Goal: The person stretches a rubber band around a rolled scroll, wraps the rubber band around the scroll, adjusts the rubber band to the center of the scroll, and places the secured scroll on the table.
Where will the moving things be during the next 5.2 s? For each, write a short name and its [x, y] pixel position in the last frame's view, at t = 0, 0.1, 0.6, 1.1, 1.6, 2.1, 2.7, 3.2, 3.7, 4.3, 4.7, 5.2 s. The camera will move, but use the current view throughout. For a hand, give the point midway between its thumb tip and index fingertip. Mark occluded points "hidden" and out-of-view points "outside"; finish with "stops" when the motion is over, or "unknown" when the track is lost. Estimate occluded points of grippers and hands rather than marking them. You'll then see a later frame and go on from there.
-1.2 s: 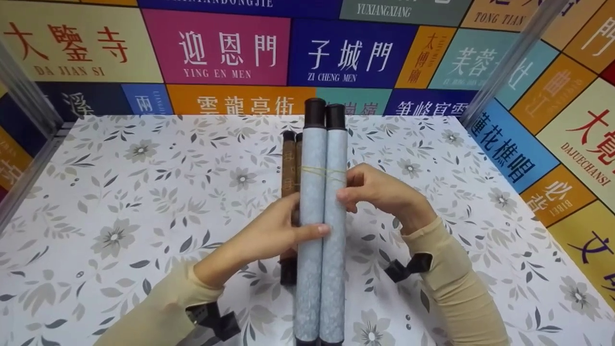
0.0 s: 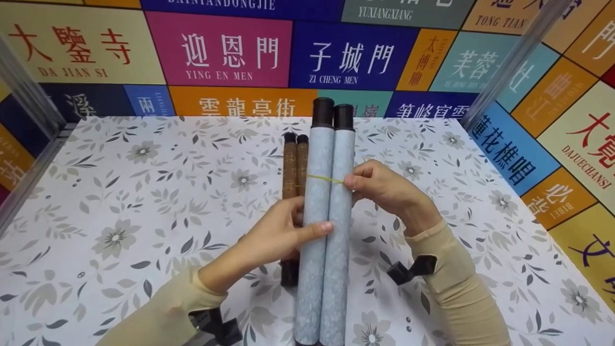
light blue rolled scroll: [326, 217] [326, 217] [333, 224] [336, 202] [337, 196] [328, 192] [323, 190] [326, 186] [325, 185] [320, 185] [325, 192] [338, 186]
yellow rubber band: [328, 179] [328, 183] [337, 190] [339, 165] [342, 161] [332, 159] [325, 169] [326, 168] [325, 177] [321, 178] [324, 179] [338, 170]
left hand: [335, 212] [337, 212] [340, 219] [345, 232] [349, 233] [344, 219] [342, 217] stops
right hand: [348, 186] [349, 192] [341, 165] [340, 161] [345, 161] [325, 169] [317, 177] [333, 172] [333, 184] [330, 189] [336, 160] [351, 157]

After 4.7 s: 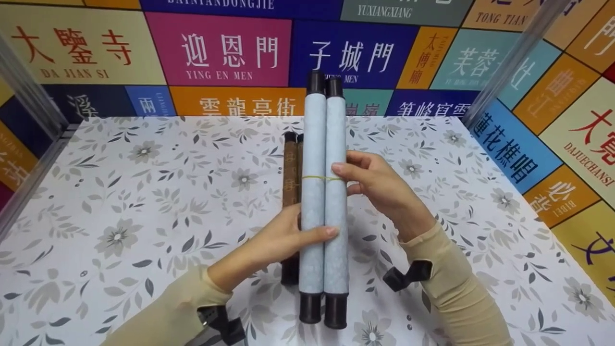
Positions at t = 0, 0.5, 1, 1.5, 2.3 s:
light blue rolled scroll: [324, 190] [338, 184] [339, 192] [332, 199] [332, 201]
yellow rubber band: [324, 178] [338, 169] [338, 176] [330, 185] [329, 186]
left hand: [342, 215] [338, 216] [346, 246] [349, 258] [339, 247]
right hand: [335, 159] [351, 155] [349, 167] [340, 174] [341, 176]

